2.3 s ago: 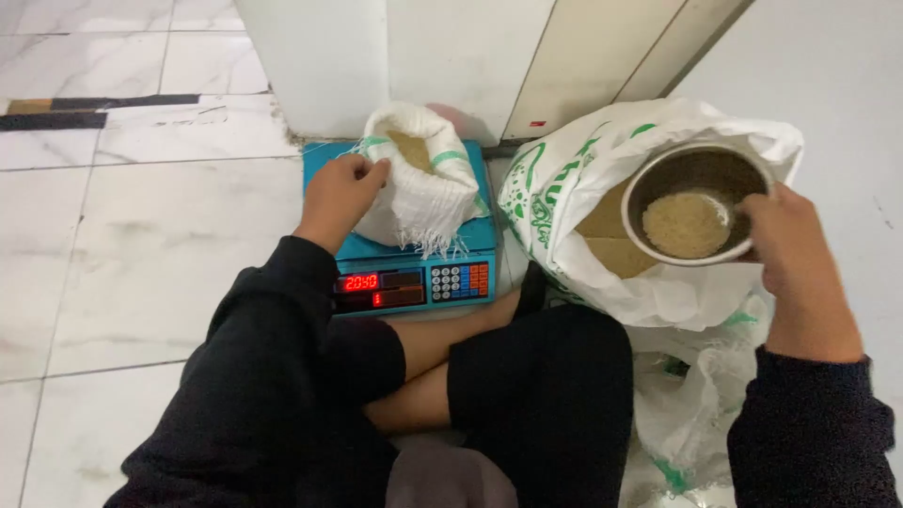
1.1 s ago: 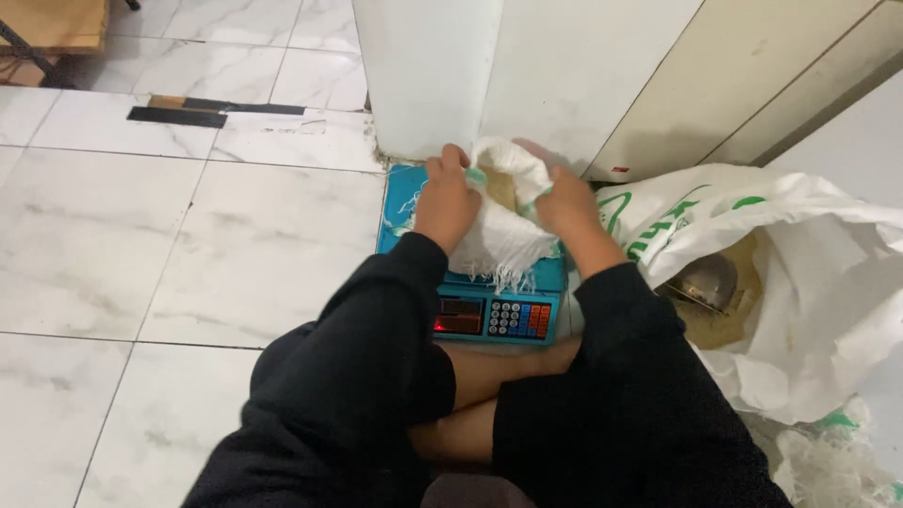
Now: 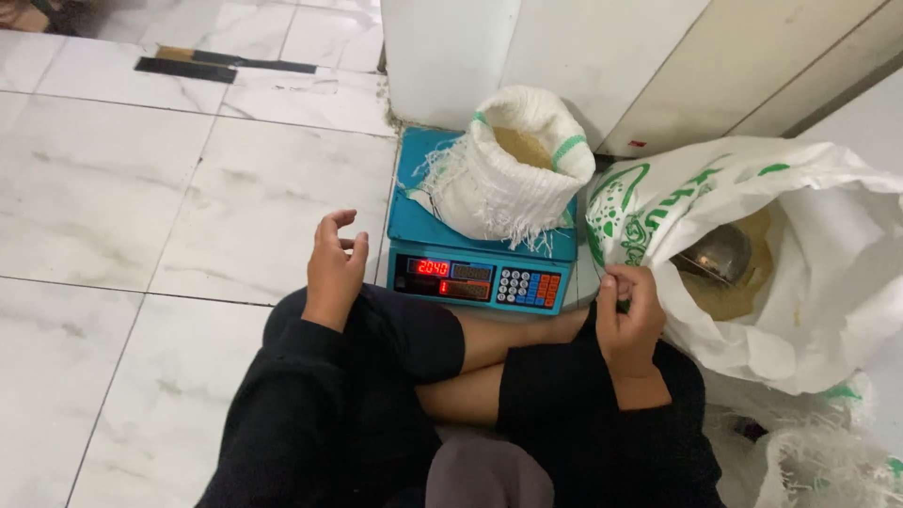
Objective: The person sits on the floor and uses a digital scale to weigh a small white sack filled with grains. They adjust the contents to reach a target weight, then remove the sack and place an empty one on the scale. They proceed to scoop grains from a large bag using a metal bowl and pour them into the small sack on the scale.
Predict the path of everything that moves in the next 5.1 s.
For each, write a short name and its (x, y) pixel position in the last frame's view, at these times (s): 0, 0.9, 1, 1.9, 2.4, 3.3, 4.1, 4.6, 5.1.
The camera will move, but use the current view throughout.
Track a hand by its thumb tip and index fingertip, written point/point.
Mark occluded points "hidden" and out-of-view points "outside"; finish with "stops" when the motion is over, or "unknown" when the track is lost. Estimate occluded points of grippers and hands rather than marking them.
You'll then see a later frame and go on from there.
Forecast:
right hand: (612, 276)/(609, 271) (501, 174)/(498, 157) (508, 186)/(505, 174) (521, 153)/(528, 161) (523, 148)/(528, 160) (524, 150)/(528, 162) (521, 147)/(525, 158) (517, 135)/(525, 132) (522, 131)/(530, 126)

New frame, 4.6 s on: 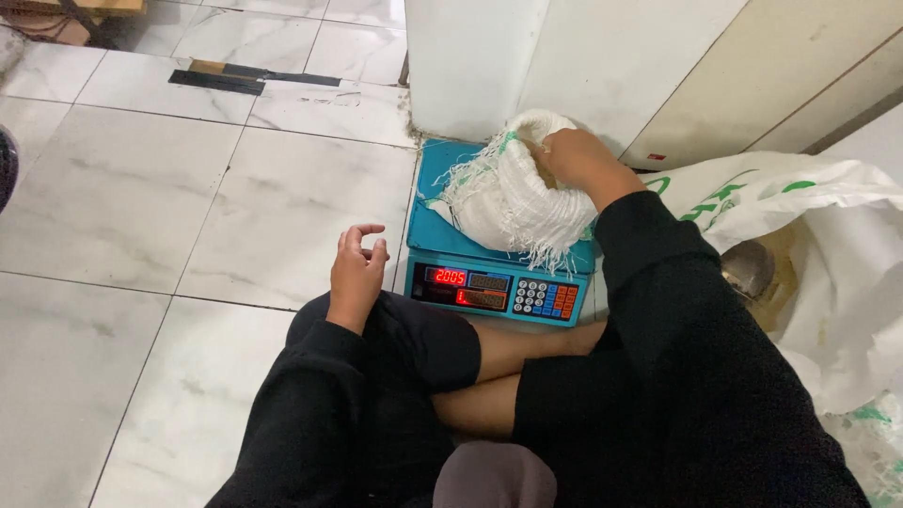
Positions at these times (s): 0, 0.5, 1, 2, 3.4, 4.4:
right hand: (536, 153)/(543, 149) (541, 149)/(548, 144) (543, 146)/(547, 148) (800, 273)/(818, 292) (817, 251)/(826, 244) (825, 259)/(818, 245)

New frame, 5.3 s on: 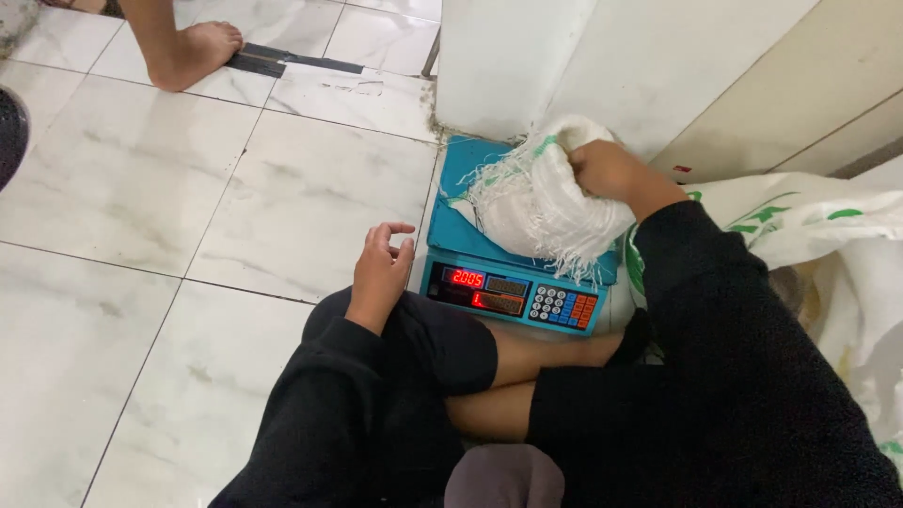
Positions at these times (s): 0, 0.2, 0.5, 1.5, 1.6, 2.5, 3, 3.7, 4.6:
left hand: (409, 242)/(411, 232) (410, 242)/(412, 231) (411, 241)/(412, 232) (409, 240)/(412, 231) (410, 241)/(411, 232) (412, 238)/(416, 233) (419, 249)/(425, 249) (490, 369)/(478, 372) (529, 345)/(526, 346)
right hand: (577, 181)/(566, 178) (575, 183)/(575, 191) (572, 183)/(577, 192) (585, 171)/(582, 167) (584, 171)/(580, 168) (854, 274)/(842, 260) (856, 306)/(846, 292) (829, 302)/(840, 295) (778, 334)/(798, 307)

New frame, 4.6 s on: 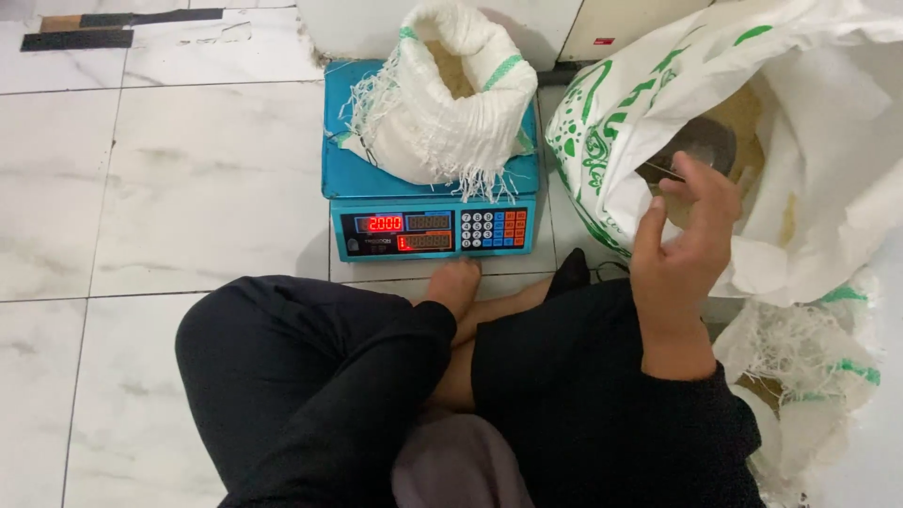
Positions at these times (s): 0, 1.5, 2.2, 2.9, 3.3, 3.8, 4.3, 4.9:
left hand: (471, 275)/(467, 277) (496, 274)/(496, 277) (320, 257)/(330, 239) (309, 259)/(318, 242) (314, 259)/(321, 239) stops
right hand: (668, 198)/(678, 161) (706, 209)/(709, 187) (521, 267)/(520, 274) (501, 266)/(507, 278) (641, 218)/(643, 213) (507, 267)/(512, 267) (497, 264)/(501, 271) (480, 273)/(484, 280)

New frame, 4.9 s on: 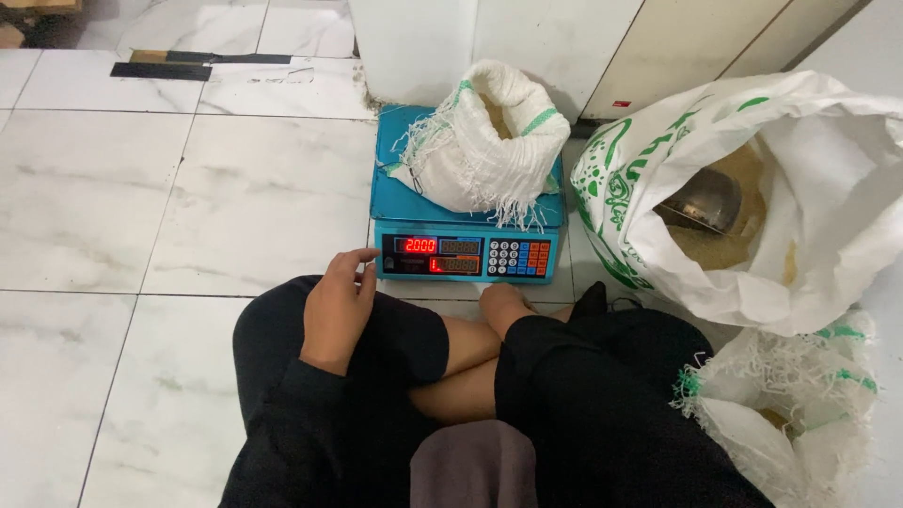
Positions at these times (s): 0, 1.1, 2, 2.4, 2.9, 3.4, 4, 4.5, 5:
left hand: (371, 268)/(377, 254) (373, 268)/(378, 255) (497, 299)/(498, 305) (497, 297)/(497, 306) (500, 302)/(496, 305) (727, 212)/(760, 198) (422, 262)/(434, 251) (400, 258)/(402, 244) (394, 256)/(394, 242)
right hand: (499, 303)/(503, 310) (497, 301)/(498, 308) (549, 273)/(545, 268) (536, 267)/(539, 260) (555, 246)/(556, 241) (886, 290)/(897, 270) (590, 271)/(585, 277) (639, 275)/(648, 283) (590, 272)/(586, 250)

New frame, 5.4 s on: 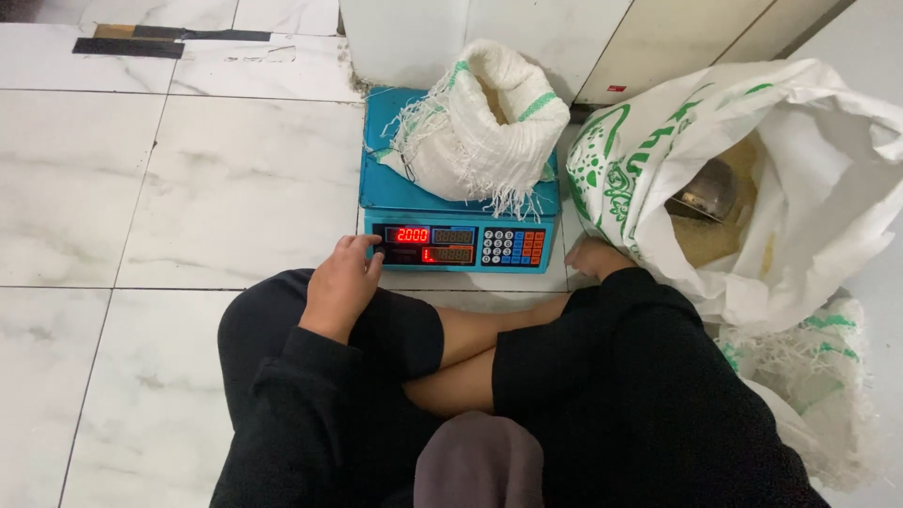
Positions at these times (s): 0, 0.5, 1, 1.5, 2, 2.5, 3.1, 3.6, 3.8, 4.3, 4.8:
left hand: (377, 257)/(377, 241) (377, 258)/(377, 242) (378, 258)/(378, 243) (378, 258)/(378, 244) (380, 259)/(380, 247) (382, 259)/(381, 249) (383, 261)/(380, 249) (384, 263)/(381, 259) (384, 263)/(381, 259) (378, 263)/(377, 260) (409, 210)/(410, 206)
right hand: (573, 258)/(577, 250) (571, 275)/(572, 269) (585, 269)/(592, 264) (562, 261)/(571, 260) (556, 267)/(563, 276) (556, 281)/(570, 277) (769, 183)/(797, 201) (579, 320)/(577, 309) (579, 321)/(577, 314) (599, 315)/(600, 311) (603, 237)/(605, 221)

